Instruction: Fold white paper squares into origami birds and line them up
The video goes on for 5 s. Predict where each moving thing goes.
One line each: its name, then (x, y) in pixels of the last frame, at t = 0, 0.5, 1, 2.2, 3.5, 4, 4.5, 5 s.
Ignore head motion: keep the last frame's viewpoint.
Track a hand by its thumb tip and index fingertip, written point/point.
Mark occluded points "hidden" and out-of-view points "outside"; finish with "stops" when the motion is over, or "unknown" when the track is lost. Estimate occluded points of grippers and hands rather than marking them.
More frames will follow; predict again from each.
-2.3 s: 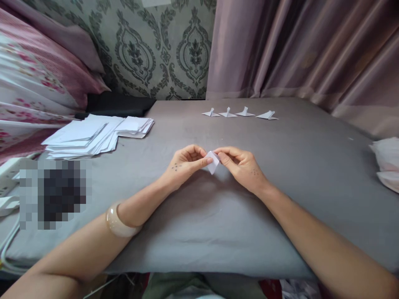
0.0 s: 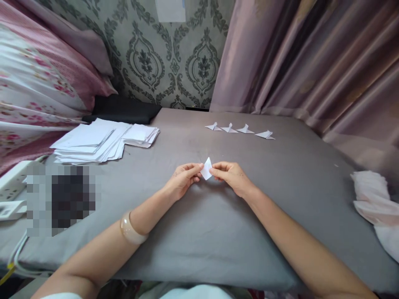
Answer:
folded white origami paper: (207, 169) (209, 159) (211, 160) (210, 163) (213, 156) (211, 164) stops
left hand: (206, 167)/(205, 170) (208, 160)/(207, 163) (207, 163)/(209, 160) (206, 163)/(205, 163) (207, 155)/(210, 155) (205, 165)/(209, 165) (207, 162)/(208, 164) (207, 161)/(207, 163)
right hand: (210, 171)/(209, 171) (211, 161)/(212, 159) (214, 163)/(213, 160) (213, 164)/(214, 165) (220, 157)/(213, 158) (219, 166)/(212, 165) (218, 166)/(214, 166) (216, 161)/(216, 165)

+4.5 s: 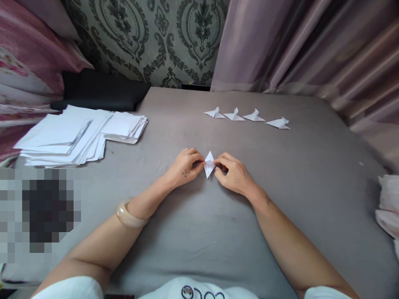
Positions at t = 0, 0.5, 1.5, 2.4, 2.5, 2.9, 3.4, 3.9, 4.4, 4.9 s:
left hand: (204, 163)/(205, 164) (204, 161)/(204, 163) (205, 160)/(202, 163) (203, 174)/(207, 171) (201, 172)/(206, 171) (202, 172)/(206, 172) (203, 165)/(210, 157) (205, 163)/(206, 160) (207, 161)/(206, 161) (211, 158)/(208, 149)
right hand: (217, 169)/(212, 167) (215, 162)/(215, 166) (213, 162)/(215, 164) (215, 172)/(210, 167) (215, 172)/(210, 167) (215, 172)/(208, 167) (214, 171)/(208, 166) (216, 164)/(213, 159) (213, 163)/(219, 151) (214, 160)/(216, 152)

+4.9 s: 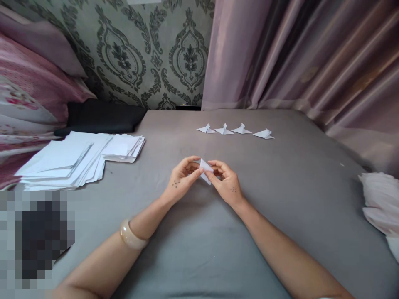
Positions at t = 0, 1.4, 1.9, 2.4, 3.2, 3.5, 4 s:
left hand: (204, 170)/(200, 162) (202, 169)/(201, 169) (204, 171)/(203, 173) (194, 162)/(200, 170) (202, 172)/(202, 170) stops
right hand: (207, 172)/(208, 164) (208, 167)/(209, 166) (202, 170)/(204, 172) (205, 167)/(206, 170) (204, 171)/(205, 171) (206, 170)/(202, 172) (202, 172)/(201, 171)

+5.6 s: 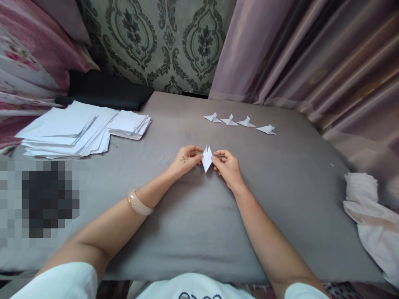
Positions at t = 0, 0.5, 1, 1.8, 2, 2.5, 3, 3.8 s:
left hand: (203, 156)/(204, 153) (200, 162)/(204, 159) (201, 166)/(205, 164) (203, 161)/(201, 163) (202, 162)/(200, 162) (202, 162)/(201, 161) (210, 159)/(205, 155) (205, 156)/(209, 156)
right hand: (211, 157)/(214, 155) (211, 162)/(208, 162) (212, 169)/(207, 165) (211, 161)/(210, 163) (210, 161)/(211, 164) (211, 162)/(211, 162) (212, 159)/(210, 159) (214, 155)/(212, 155)

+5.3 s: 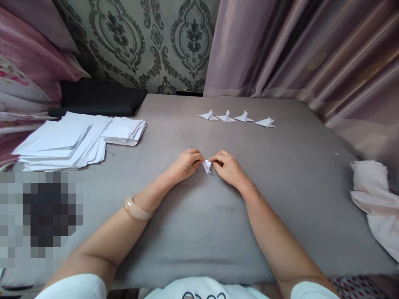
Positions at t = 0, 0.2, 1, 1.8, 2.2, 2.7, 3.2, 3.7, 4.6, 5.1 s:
folded white origami paper: (207, 165) (207, 166) (207, 166) (207, 166) (208, 164) (207, 156) (206, 154) (204, 160) (205, 164) (208, 165)
left hand: (200, 160)/(205, 163) (198, 162)/(206, 164) (204, 164)/(205, 165) (195, 165)/(202, 165) (203, 162)/(205, 161) (201, 154)/(203, 152) (203, 154)/(201, 150) (202, 157)/(202, 153) (205, 162)/(203, 163) (211, 162)/(209, 162)
right hand: (215, 162)/(207, 163) (215, 163)/(207, 164) (210, 163)/(207, 164) (216, 165)/(208, 164) (213, 166)/(208, 161) (208, 159)/(211, 150) (209, 156)/(210, 154) (208, 161)/(209, 161) (209, 163)/(209, 165) (212, 164)/(213, 163)

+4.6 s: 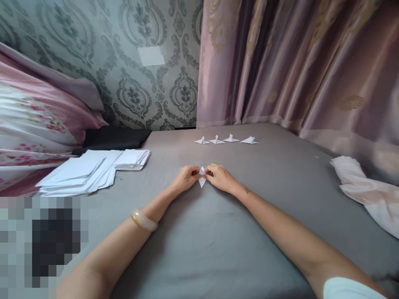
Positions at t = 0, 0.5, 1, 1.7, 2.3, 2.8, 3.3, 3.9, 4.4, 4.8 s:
left hand: (201, 175)/(201, 177) (207, 174)/(206, 175) (207, 172)/(207, 172) (206, 173)/(208, 175) stops

